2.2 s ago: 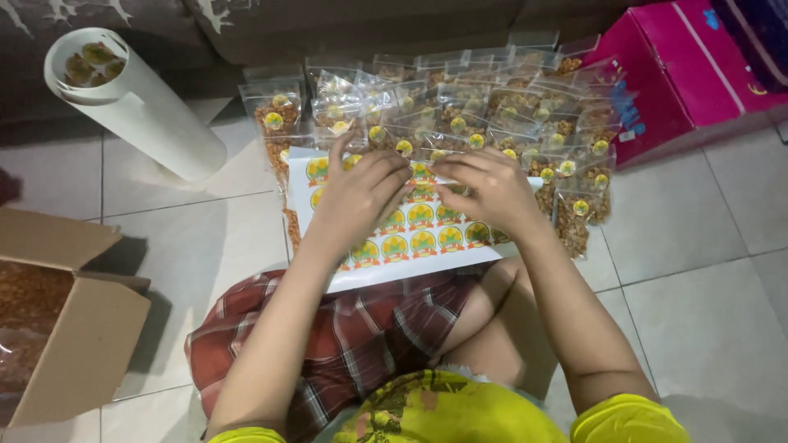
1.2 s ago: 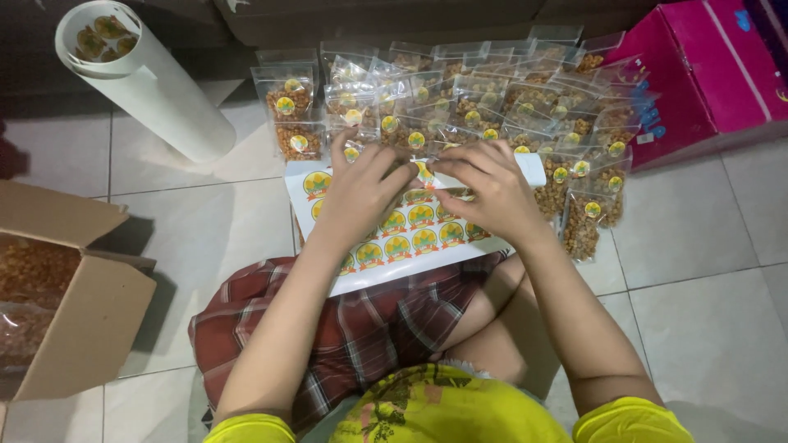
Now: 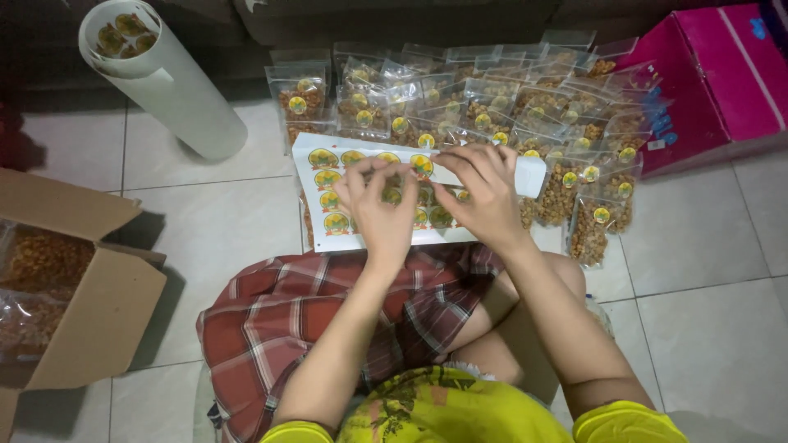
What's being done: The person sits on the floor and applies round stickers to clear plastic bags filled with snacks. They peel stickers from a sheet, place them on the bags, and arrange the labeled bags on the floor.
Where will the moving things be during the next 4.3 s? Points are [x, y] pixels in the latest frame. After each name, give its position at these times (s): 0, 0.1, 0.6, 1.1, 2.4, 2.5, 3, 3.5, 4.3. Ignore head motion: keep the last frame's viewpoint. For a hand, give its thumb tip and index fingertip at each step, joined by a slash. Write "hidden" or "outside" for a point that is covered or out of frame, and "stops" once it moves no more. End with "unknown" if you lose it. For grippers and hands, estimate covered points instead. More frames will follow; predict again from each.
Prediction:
white sheet of round stickers: [412, 197] [413, 197] [390, 184] [389, 182] [393, 191] [393, 191] [396, 196] [397, 200] [295, 163]
round yellow-green sticker: [421, 165] [419, 166] [400, 161] [403, 164] [404, 177] [405, 177] [407, 172] [369, 160] [299, 190]
left hand: [414, 171]/[409, 170] [409, 172]/[406, 172] [386, 166]/[388, 167] [395, 165]/[395, 168] [393, 175]/[399, 169] [394, 177]/[400, 171] [398, 177]/[399, 171] [345, 167]/[352, 153] [281, 211]/[287, 190]
right hand: [433, 178]/[431, 157] [431, 177]/[433, 154] [440, 179]/[452, 146] [443, 177]/[456, 145] [443, 178]/[458, 148] [446, 181]/[459, 150] [444, 183]/[458, 151] [442, 186]/[455, 154] [331, 149]/[339, 113]

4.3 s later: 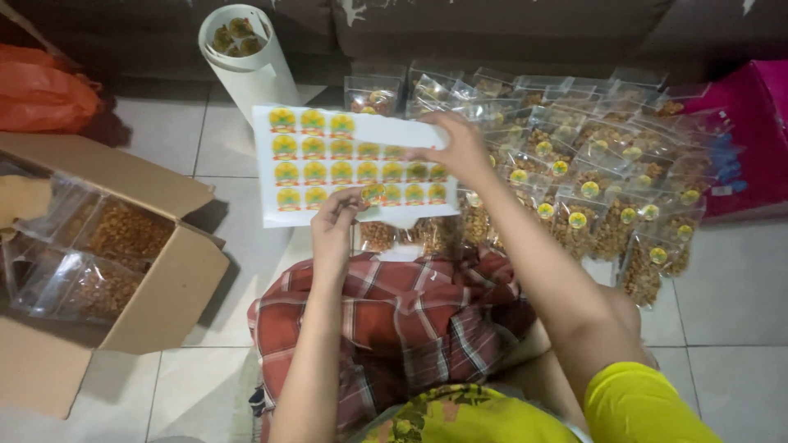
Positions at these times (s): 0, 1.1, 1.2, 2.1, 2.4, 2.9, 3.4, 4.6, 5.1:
white sheet of round stickers: [355, 166] [278, 170] stops
round yellow-green sticker: [373, 193] [408, 182] [417, 183] [489, 175] [509, 161] [528, 164] [542, 170] [535, 158] [538, 151]
clear bag of orange snacks: [376, 234] [376, 234] [376, 234] [376, 234] [387, 209] [397, 205] [494, 153] [581, 159] [590, 152]
left hand: [353, 211]/[361, 192] [383, 197]/[395, 176] [395, 199]/[405, 177] [374, 198]/[370, 194] [380, 214]/[359, 189] [386, 215]/[369, 202] [467, 181]/[444, 160] [521, 168]/[504, 152] [526, 165]/[506, 155]
right hand: [407, 158]/[419, 125] [423, 182]/[423, 170] [429, 185]/[431, 170] [500, 178]/[504, 173] [523, 172]/[525, 163] [541, 173]/[541, 164] [559, 173]/[557, 167] [549, 156]/[553, 153] [553, 149]/[557, 147]

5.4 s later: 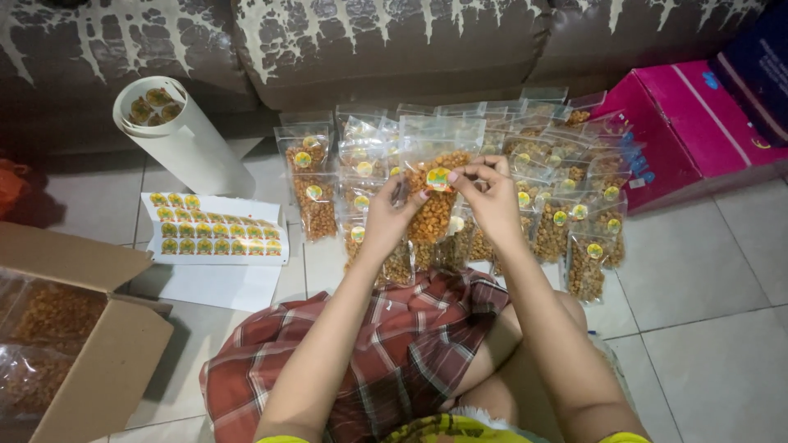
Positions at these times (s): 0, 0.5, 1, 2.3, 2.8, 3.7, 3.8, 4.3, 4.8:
round yellow-green sticker: [438, 178] [438, 177] [436, 175] [427, 176] [440, 185] [445, 183] [439, 188] [338, 217] [306, 224]
clear bag of orange snacks: [435, 187] [434, 188] [432, 186] [424, 183] [439, 190] [441, 191] [435, 195] [337, 228] [309, 231]
left hand: [429, 191]/[414, 183] [428, 191]/[411, 180] [428, 191]/[410, 176] [420, 188]/[402, 173] [431, 196]/[413, 177] [429, 206]/[413, 188] [421, 209]/[406, 192] [325, 239]/[317, 228] [332, 258]/[290, 227]
right hand: [450, 174]/[455, 172] [447, 174]/[454, 173] [444, 175]/[451, 173] [467, 174]/[469, 178] [439, 179]/[466, 165] [451, 199]/[474, 157] [448, 204]/[467, 170] [398, 235]/[404, 214] [386, 266]/[391, 232]

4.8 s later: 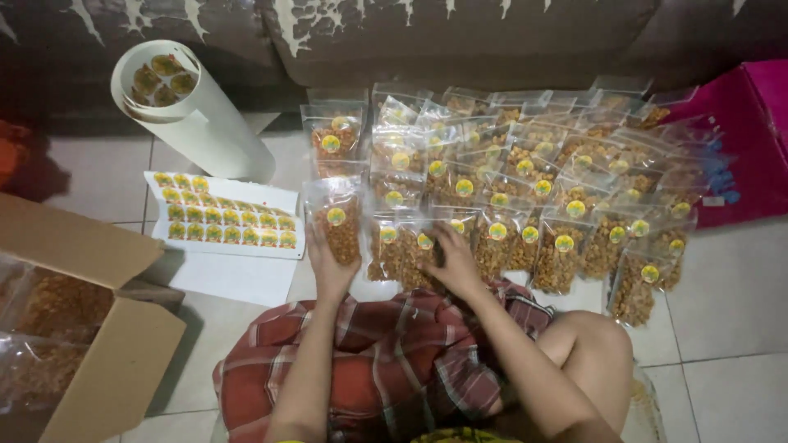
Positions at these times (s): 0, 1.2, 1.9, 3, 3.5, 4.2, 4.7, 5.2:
round yellow-green sticker: [335, 217] [337, 195] stops
clear bag of orange snacks: [337, 224] [339, 203] stops
clear bag of orange snacks: [59, 305] [59, 305] [59, 305] [3, 325] [142, 286] [345, 259] [337, 260] [330, 271]
left hand: [360, 254]/[317, 219] [347, 263]/[331, 229] [168, 332]/[120, 314] [26, 344]/outside [55, 348]/[3, 296] [330, 289]/[319, 261] [312, 279]/[305, 259] [272, 265]/[251, 240]
right hand: [418, 268]/[426, 232] [417, 263]/[423, 235] [301, 285]/[294, 261] [94, 321]/[78, 291] [224, 313]/[215, 241] [358, 291]/[371, 258] [351, 263]/[351, 241] [282, 208]/[285, 190]

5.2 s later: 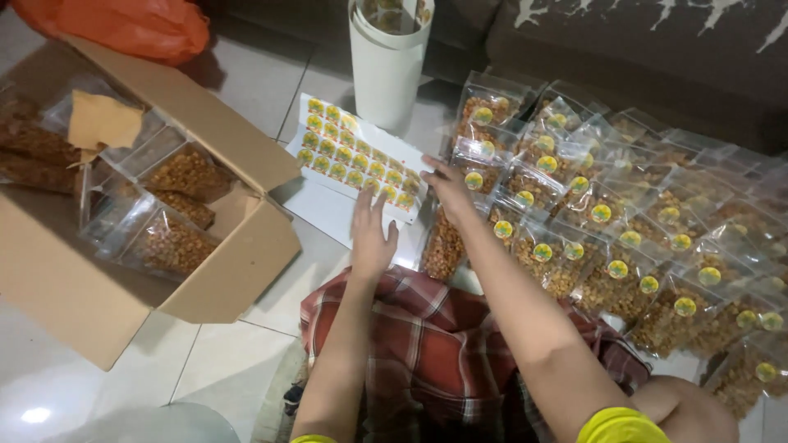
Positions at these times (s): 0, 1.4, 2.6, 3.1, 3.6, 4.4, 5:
white sheet of round stickers: [361, 158] [728, 337] [736, 314] [708, 312] [719, 318] [735, 307] [747, 321]
left hand: [392, 223]/[386, 191] [584, 248]/[592, 191] [626, 225]/[651, 183] [614, 245]/[638, 200] [650, 237]/[690, 214] [709, 259]/[737, 262] [727, 267]/[747, 264]
right hand: [419, 171]/[425, 155] outside outside [723, 287]/[786, 244] [717, 275]/[770, 250] [738, 269]/[762, 270] [755, 265]/[775, 265]

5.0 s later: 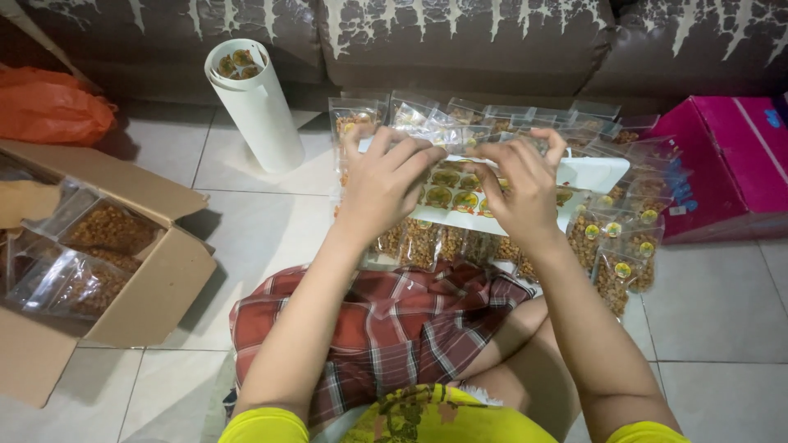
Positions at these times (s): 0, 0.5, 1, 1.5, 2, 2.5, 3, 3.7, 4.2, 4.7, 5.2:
white sheet of round stickers: [474, 192] [466, 196] [464, 197] [465, 195] [457, 186] [457, 191] [460, 204] [465, 213] [467, 217] [460, 207] [456, 201]
left hand: [438, 157]/[445, 152] [429, 157]/[433, 149] [430, 155]/[436, 146] [429, 154]/[433, 148] [422, 148]/[424, 139] [419, 147]/[422, 137] [421, 151]/[424, 139] [401, 160]/[411, 154] [438, 173]/[440, 159] [374, 167]/[339, 129] [384, 164]/[378, 135]
right hand: [471, 157]/[470, 151] [465, 159]/[470, 158] [465, 162]/[472, 166] [466, 164]/[470, 168] [471, 163]/[460, 153] [473, 162]/[480, 134] [474, 159]/[476, 130] [481, 180]/[480, 152] [484, 185]/[484, 176] [485, 175]/[485, 162] [478, 170]/[486, 162]

